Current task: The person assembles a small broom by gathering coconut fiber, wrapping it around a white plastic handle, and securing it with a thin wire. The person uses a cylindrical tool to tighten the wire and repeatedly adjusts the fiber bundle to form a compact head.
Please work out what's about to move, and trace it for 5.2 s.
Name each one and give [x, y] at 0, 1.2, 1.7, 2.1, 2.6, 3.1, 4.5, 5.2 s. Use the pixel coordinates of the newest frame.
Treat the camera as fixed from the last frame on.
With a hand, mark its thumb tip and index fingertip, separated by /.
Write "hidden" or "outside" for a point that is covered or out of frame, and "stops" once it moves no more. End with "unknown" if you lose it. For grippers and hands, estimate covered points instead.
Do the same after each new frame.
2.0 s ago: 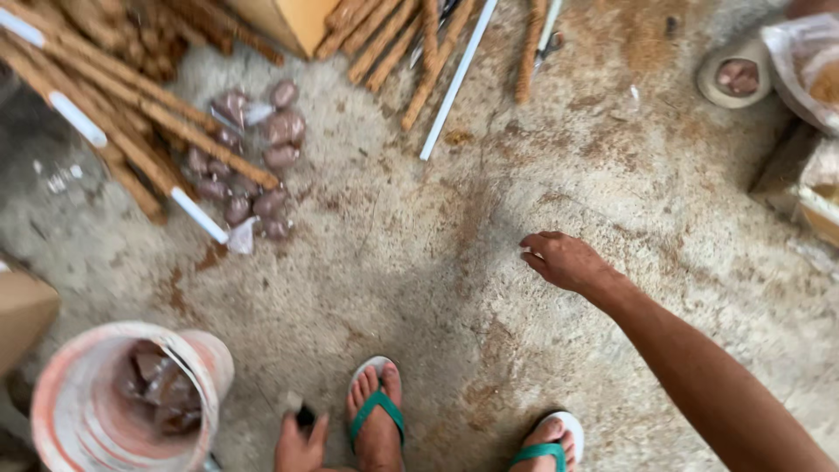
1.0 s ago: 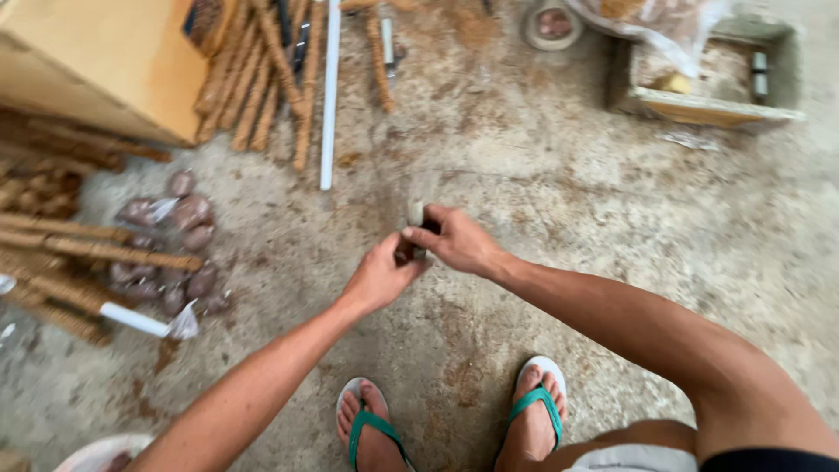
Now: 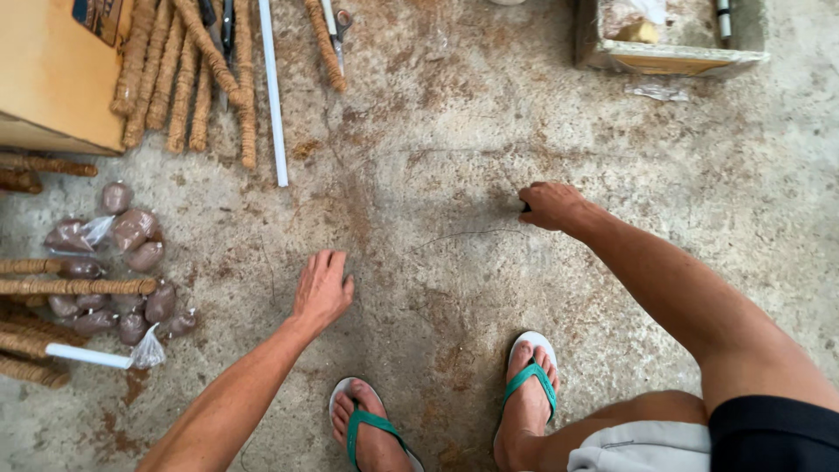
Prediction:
white plastic pipe: [273, 92] [273, 92] [273, 92] [273, 92] [273, 92] [273, 92] [279, 66] [409, 151]
small coconut fiber tuft: hidden hidden hidden hidden [367, 100] [401, 139] [407, 204] [423, 148]
thin coconut fiber wisp: hidden hidden hidden hidden [330, 99] [363, 133] [352, 196] [362, 202]
left hand: [350, 278]/[343, 253] [370, 157]/[353, 137] [370, 167]/[356, 147] [369, 168]/[354, 148] [374, 153]/[361, 127] [357, 171]/[347, 147] [295, 151]/[286, 147] [431, 296]/[428, 295]
right hand: [519, 220]/[528, 207] [364, 19]/[363, 5] outside/[383, 1] unknown

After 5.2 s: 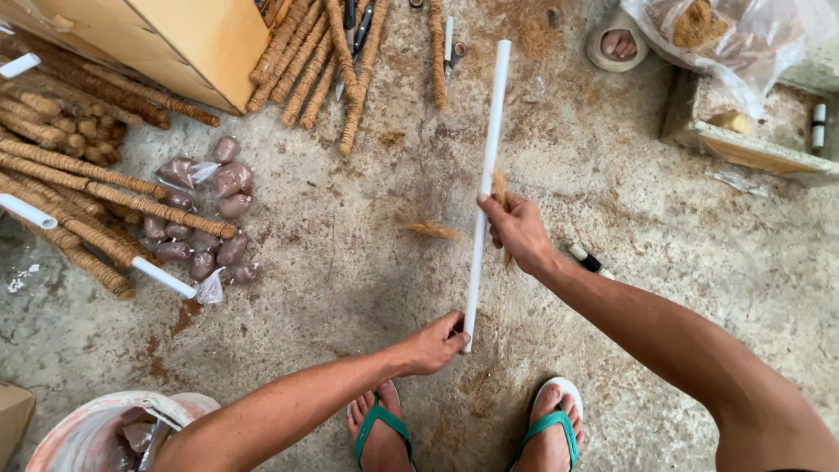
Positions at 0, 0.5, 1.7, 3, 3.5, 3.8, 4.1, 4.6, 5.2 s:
white plastic pipe: [486, 194] [442, 245] [489, 206] [497, 249] [489, 246] [484, 248] [477, 239] [463, 231] [478, 224]
small coconut fiber tuft: [499, 194] [453, 251] [488, 169] [467, 229] [478, 220] [487, 214] [493, 202] [491, 191] [479, 188]
left hand: [469, 338]/[466, 336] [423, 160]/[441, 154] [508, 231]/[511, 193] [484, 212]/[516, 216] [472, 204]/[510, 215] [470, 201]/[498, 209] [467, 189]/[477, 192] [463, 187]/[418, 135] [502, 204]/[514, 161]
right hand: [484, 201]/[482, 215] [448, 277]/[451, 279] [552, 181]/[561, 171] [545, 266]/[555, 219] [541, 227]/[542, 207] [527, 231]/[537, 216] [513, 234]/[529, 222] [511, 226]/[532, 213] [480, 230]/[493, 213]

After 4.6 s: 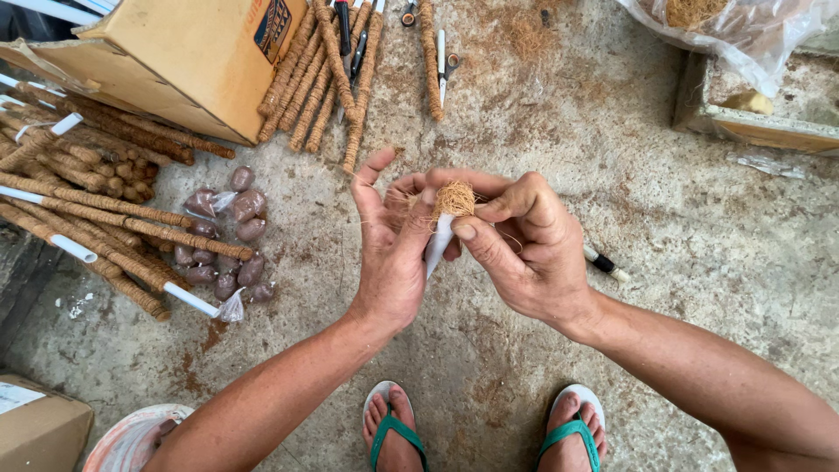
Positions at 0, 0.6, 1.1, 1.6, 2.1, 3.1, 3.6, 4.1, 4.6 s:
white plastic pipe: [439, 241] [443, 234] [419, 280] [422, 230] [396, 224] [477, 267] [518, 274] [507, 148] [456, 150]
small coconut fiber tuft: [454, 201] [435, 198] [414, 195] [427, 200] [415, 187] [434, 226] [447, 268] [401, 181] [431, 220]
left hand: [428, 200]/[391, 156] [444, 211]/[464, 170] [420, 213]/[440, 174] [451, 223]/[450, 184] [432, 220]/[443, 179] [407, 239]/[428, 186] [463, 237]/[466, 230] [417, 194]/[424, 182] [435, 226]/[426, 223]
right hand: [468, 232]/[488, 218] [449, 238]/[458, 221] [449, 244]/[456, 219] [444, 238]/[465, 227] [495, 208]/[489, 174] [429, 234]/[422, 198] [456, 278]/[439, 247] [655, 105]/[651, 99] unknown

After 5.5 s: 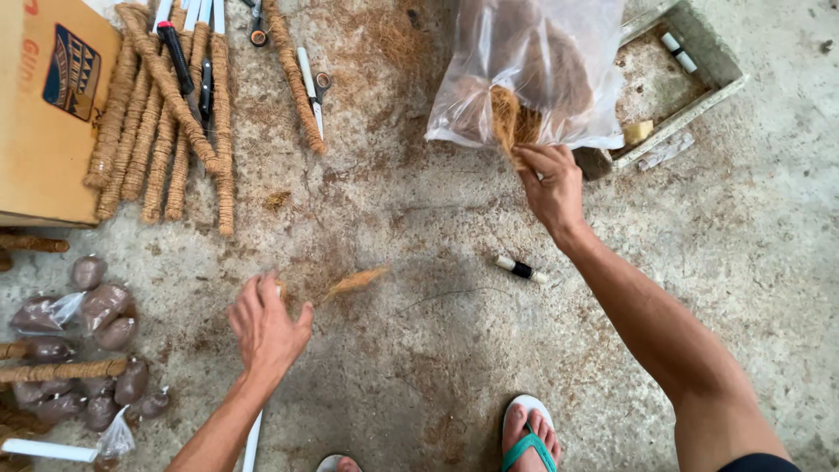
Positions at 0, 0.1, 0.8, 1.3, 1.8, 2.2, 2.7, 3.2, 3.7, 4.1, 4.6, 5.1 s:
thin coconut fiber wisp: [355, 281] [355, 281] [433, 289] [432, 287] hidden hidden hidden hidden hidden hidden [415, 322] [415, 322]
clear plastic bag of coconut fiber: [531, 68] [530, 83] [534, 128] [522, 141] stops
long coconut fiber bundle: hidden hidden hidden hidden [504, 185] [509, 195] [535, 194] [644, 208] [452, 270] [399, 257] [374, 241] [393, 267]
left hand: [310, 306]/[271, 270] [322, 304]/[288, 268] [443, 303]/[433, 267] [441, 302]/[432, 273] [490, 236]/[488, 200] [479, 215]/[489, 193] [477, 221]/[479, 221] [475, 243]/[477, 210] [448, 283]/[456, 249] [377, 248]/[377, 223] [360, 257]/[367, 252] [347, 278]/[338, 280]
right hand: [516, 164]/[514, 154] [513, 175]/[509, 166] [487, 192]/[499, 168] [502, 190]/[502, 187] [517, 187]/[517, 183] [529, 200]/[527, 193] [585, 195]/[587, 191] [749, 202]/[758, 196] [485, 212]/[470, 189] [418, 286]/[425, 274] [395, 244]/[400, 243] [448, 240]/[448, 244]

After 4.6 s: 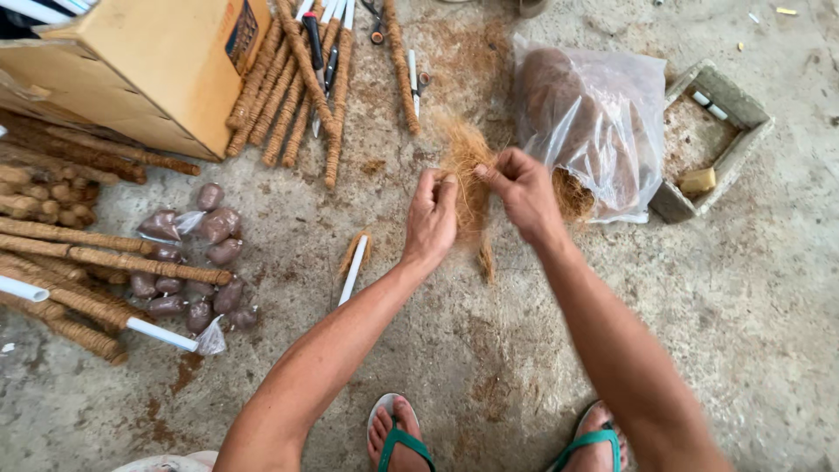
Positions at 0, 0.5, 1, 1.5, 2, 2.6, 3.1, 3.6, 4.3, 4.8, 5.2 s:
long coconut fiber bundle: [464, 170] [464, 215] [584, 188] [477, 205] [448, 187] [361, 148] [446, 189] [487, 185] [507, 163] [421, 142] [435, 190]
fluffy coconut fiber clump: hidden hidden [391, 246] [432, 266] stops
left hand: [452, 180]/[454, 184] [427, 213]/[418, 217] [370, 231]/[356, 222] [423, 139]/[435, 144] [455, 184]/[438, 168] [351, 114]/[356, 106] [400, 142]/[387, 119] [514, 205]/[471, 144] [515, 199]/[492, 160] [432, 156]/[430, 142] [402, 131]/[380, 105]
right hand: [481, 173]/[484, 176] [512, 201]/[511, 206] [613, 177]/[598, 161] [476, 196]/[466, 175] [450, 192]/[435, 175] [418, 217]/[396, 202] [442, 183]/[429, 170] [537, 163]/[474, 135] [554, 138]/[522, 105] [444, 174]/[434, 148] [448, 209]/[414, 180]

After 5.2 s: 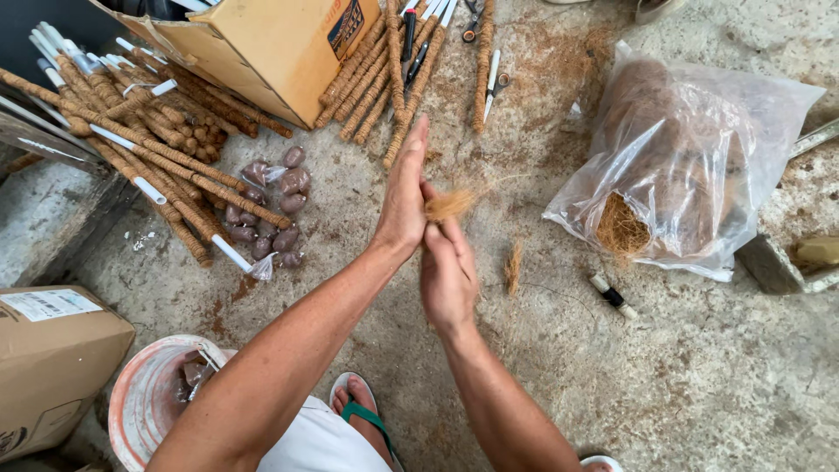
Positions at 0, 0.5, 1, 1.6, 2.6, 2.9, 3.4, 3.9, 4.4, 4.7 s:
white plastic pipe: [379, 266] [379, 266] [379, 266] [379, 266] [379, 266] [365, 284] [355, 297] [347, 266] [319, 267] [283, 271]
small coconut fiber tuft: [389, 230] [389, 230] [389, 230] [389, 230] [389, 230] [404, 221] [417, 212] [384, 137] [403, 196] [391, 207]
long coconut fiber bundle: [447, 205] [546, 204] [499, 195] [568, 247] [523, 196] [576, 229] [558, 223] [514, 175] [432, 145] [437, 188]
left hand: [415, 142]/[420, 113] [517, 245]/[522, 215] [455, 189]/[452, 153] [548, 265]/[557, 233] [492, 243]/[506, 213] [417, 229]/[418, 208] [426, 226]/[405, 213] [387, 155]/[381, 144] [415, 212]/[422, 180] [408, 226]/[396, 172]
right hand: [445, 226]/[432, 190] [597, 192]/[571, 145] [494, 191]/[486, 173] [630, 209]/[606, 152] [545, 205]/[503, 198] [623, 222]/[573, 221] [548, 212]/[543, 219] [486, 177]/[486, 175] [418, 171]/[414, 141] [412, 199]/[401, 171]

